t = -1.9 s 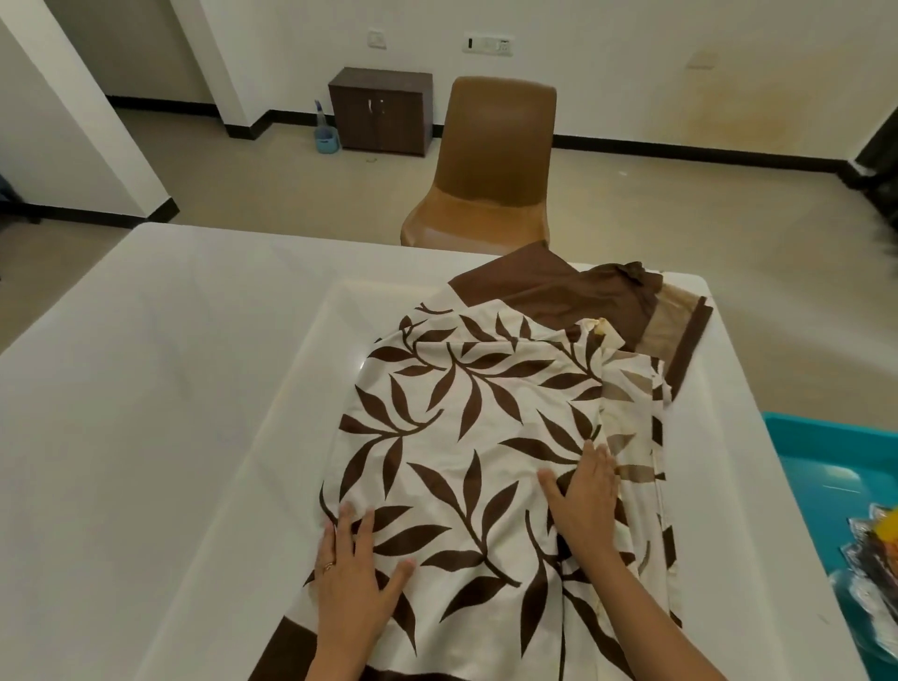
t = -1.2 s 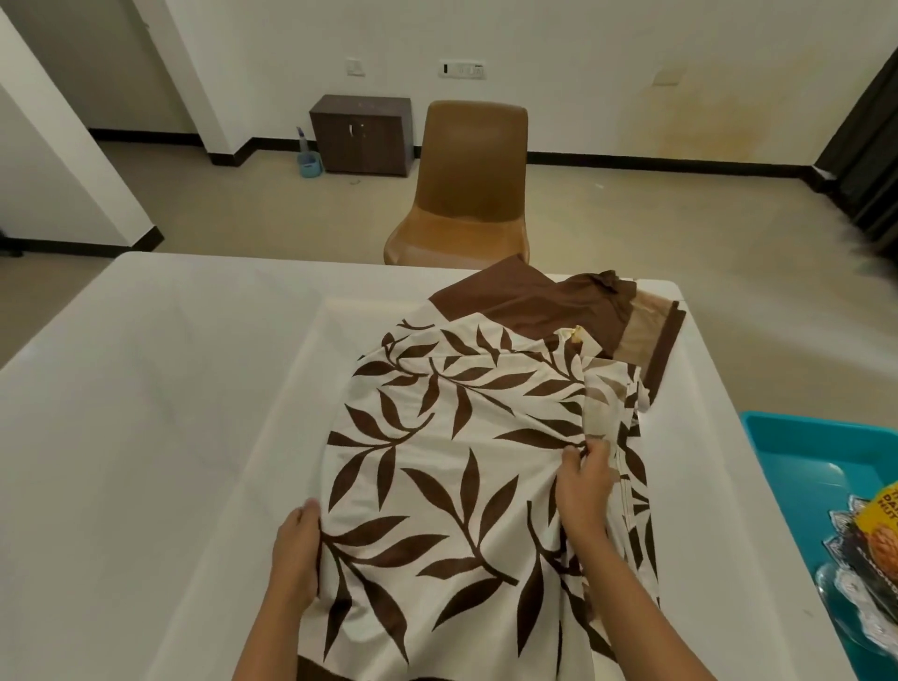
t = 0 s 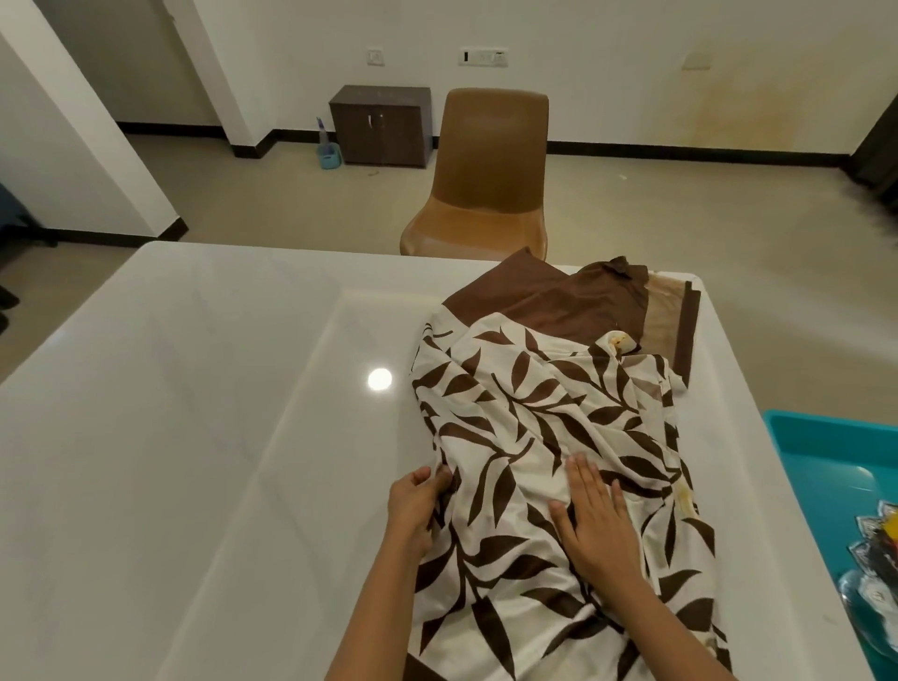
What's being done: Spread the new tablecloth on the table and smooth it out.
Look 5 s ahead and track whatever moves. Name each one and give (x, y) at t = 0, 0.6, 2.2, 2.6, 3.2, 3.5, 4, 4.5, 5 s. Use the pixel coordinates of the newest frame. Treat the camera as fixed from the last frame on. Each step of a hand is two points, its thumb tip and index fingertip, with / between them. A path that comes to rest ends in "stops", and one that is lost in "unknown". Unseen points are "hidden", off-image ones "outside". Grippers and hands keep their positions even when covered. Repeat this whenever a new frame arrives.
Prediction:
brown and white leaf-patterned tablecloth: (554, 463) (531, 464) (540, 458) (502, 413) (522, 445) (536, 451) (532, 441) (567, 441) (516, 434)
left hand: (452, 474)/(449, 478) (413, 469)/(411, 473) unknown
right hand: (555, 499)/(572, 459) (616, 489)/(647, 472) (559, 385)/(558, 393) (746, 250)/(748, 251) (554, 443)/(606, 423) (553, 446)/(595, 413) (615, 397)/(642, 371) (506, 465)/(523, 416) (617, 398)/(620, 376)

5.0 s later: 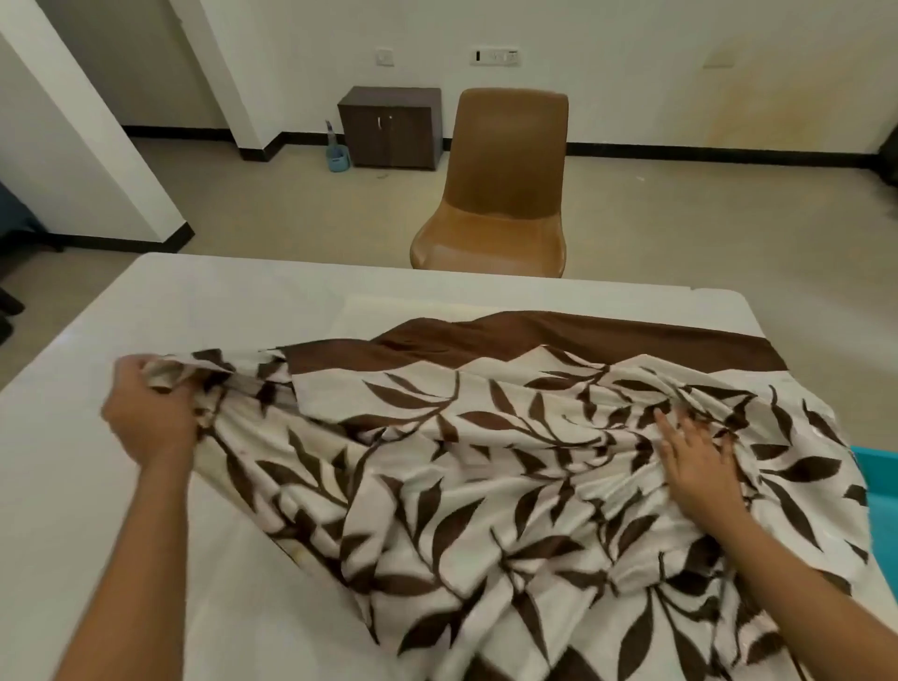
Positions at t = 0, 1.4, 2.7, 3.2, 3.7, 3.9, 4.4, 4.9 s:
brown and white leaf-patterned tablecloth: (547, 484) (566, 478) (497, 513) (487, 549) (506, 602) (501, 580) (524, 575) (546, 563)
left hand: (196, 371)/(166, 368) (406, 510)/(352, 469) (266, 578)/(213, 545) (408, 628)/(342, 580) (392, 611)/(357, 559) (488, 640)/(425, 567) (544, 610)/(502, 547) (576, 557)/(511, 523)
right hand: (661, 438)/(661, 410) (514, 573)/(554, 495) (637, 625)/(628, 542) outside/(588, 631) outside/(756, 629) outside/(736, 659) outside/(805, 649) outside/(835, 658)

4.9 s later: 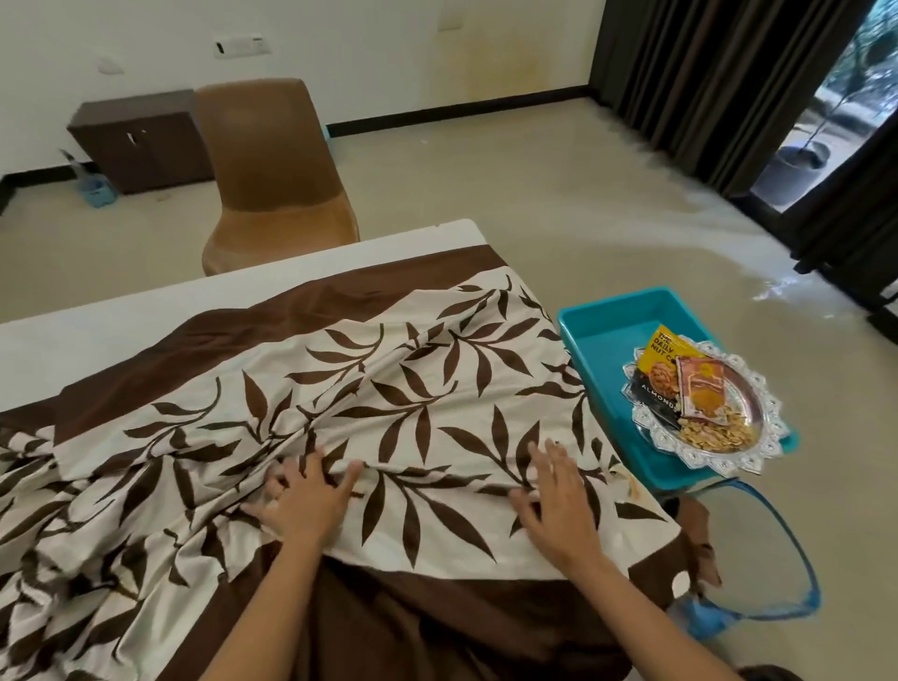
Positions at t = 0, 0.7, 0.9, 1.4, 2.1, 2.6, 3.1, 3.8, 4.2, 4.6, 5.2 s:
brown and white leaf-patterned tablecloth: (337, 470) (372, 428) (379, 422) (365, 410) (374, 386) (367, 378) (373, 362) (331, 419) (318, 476) (305, 506) (284, 539)
left hand: (360, 455)/(319, 458) (455, 420)/(425, 389) (472, 415)/(447, 388) (431, 382)/(397, 370) (424, 321)/(389, 299) (419, 303)/(392, 284) (401, 266)/(384, 253) (370, 393)/(343, 380) (373, 532)/(339, 491) (228, 625)/(176, 614) outside
right hand: (515, 478)/(533, 437) (523, 453)/(537, 411) (624, 424)/(669, 404) (541, 355)/(559, 340) (464, 279)/(473, 256) (442, 285)/(448, 258) (441, 245)/(448, 227) (459, 392)/(468, 351) (465, 526)/(477, 471) (432, 590)/(445, 523) (377, 611)/(395, 543)

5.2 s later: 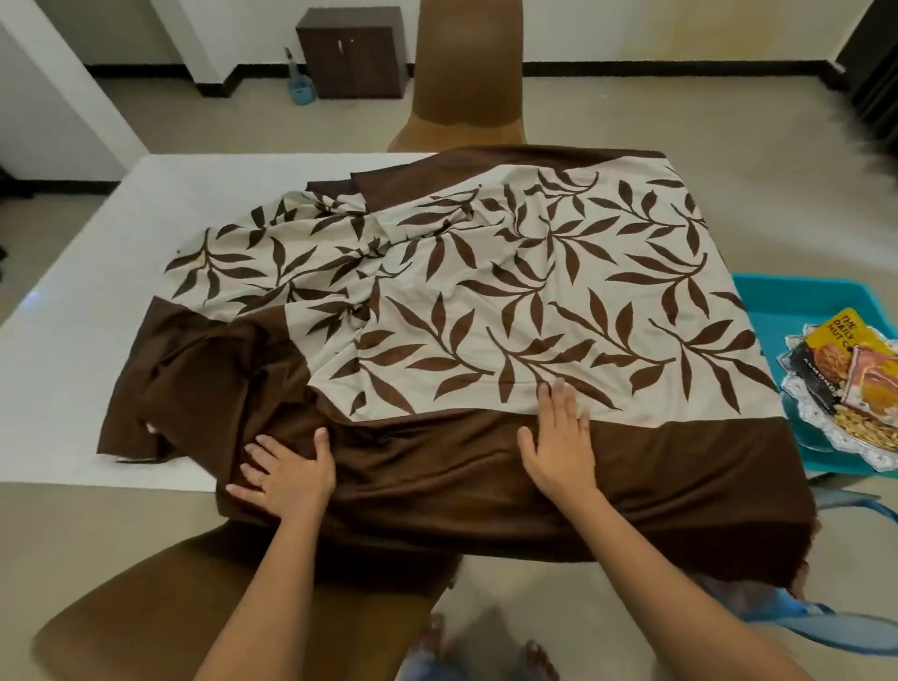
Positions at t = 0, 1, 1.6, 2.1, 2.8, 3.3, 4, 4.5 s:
brown and white leaf-patterned tablecloth: (456, 344) (375, 323) (359, 321) (314, 337) (234, 331) (206, 335) (207, 321) (193, 316)
left hand: (319, 434)/(267, 450) (256, 412)/(234, 413) (146, 393)/(119, 376) (83, 394)/(59, 380) (96, 364)/(104, 335) (16, 353)/outside (86, 341)/(68, 295) (68, 311)/(76, 295)
right hand: (515, 421)/(540, 381) (314, 394)/(339, 359) (281, 411)/(322, 365) (277, 409)/(314, 376) (80, 416)/(125, 368) (71, 425)/(114, 374) (74, 428)/(112, 377) (89, 360)/(109, 365)

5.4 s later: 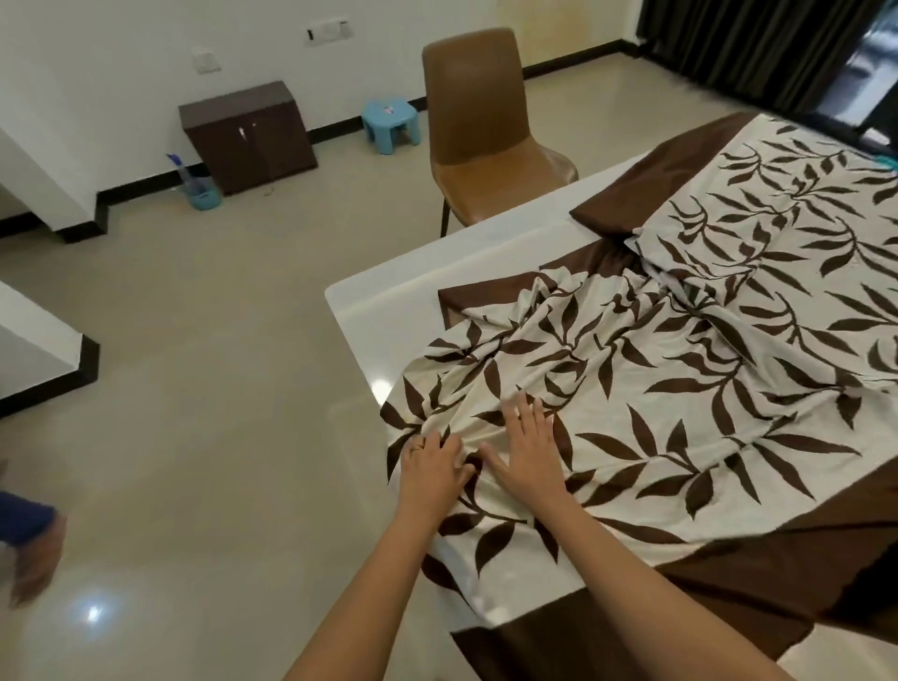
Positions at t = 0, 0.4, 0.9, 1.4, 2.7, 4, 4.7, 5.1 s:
brown and white leaf-patterned tablecloth: (666, 393) (664, 395) (639, 366) (613, 347) (591, 297) (577, 284) (572, 288) (582, 290)
left hand: (466, 454)/(456, 440) (460, 439)/(449, 390) (418, 371)/(408, 360) (402, 346)/(376, 350) (407, 297)/(410, 276) (333, 277)/(339, 288) (421, 305)/(432, 283) (434, 313)/(443, 288)
right hand: (477, 443)/(504, 400) (446, 473)/(468, 421) (469, 397)/(492, 374) (412, 395)/(439, 360) (401, 338)/(436, 318) (377, 320)/(418, 310) (450, 347)/(495, 339) (544, 419)/(595, 427)

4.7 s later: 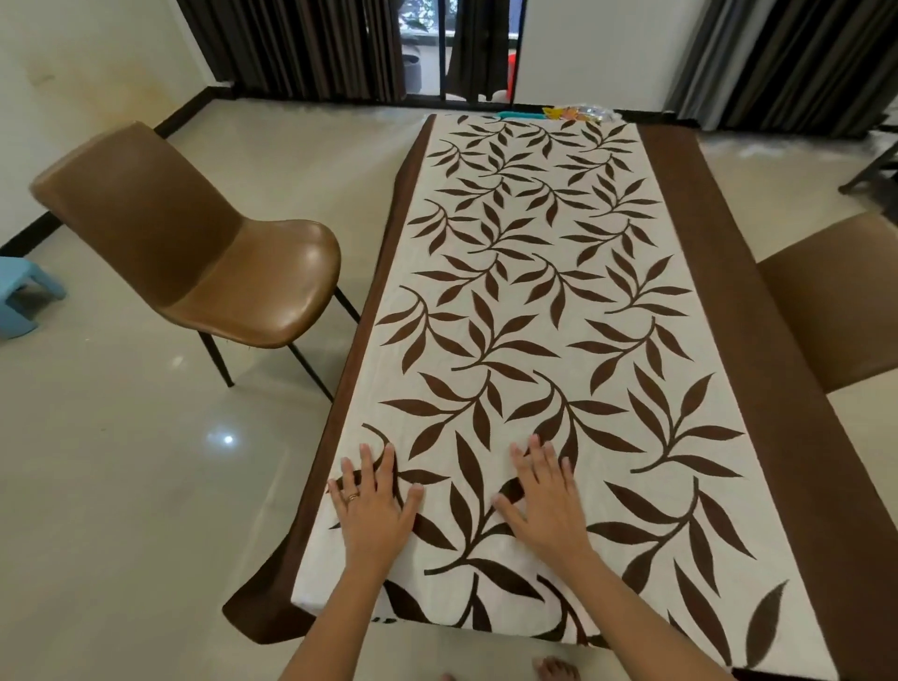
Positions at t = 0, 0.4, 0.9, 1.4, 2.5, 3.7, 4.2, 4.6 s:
brown and white leaf-patterned tablecloth: (547, 344) (554, 339) (565, 339) (573, 337) (596, 345) (534, 305) (525, 293) (508, 307)
left hand: (417, 482)/(386, 446) (446, 477)/(408, 440) (480, 468)/(442, 430) (526, 450)/(483, 413) (418, 496)/(379, 464) (344, 455)/(344, 418) (356, 367)/(358, 339) (374, 389)/(390, 360)
right hand: (497, 492)/(517, 442) (646, 470)/(662, 434) (746, 479)/(774, 448) (787, 449)/(795, 425) (686, 495)/(699, 459) (328, 575)/(356, 509) (324, 482)/(348, 454) (324, 440)/(365, 414)

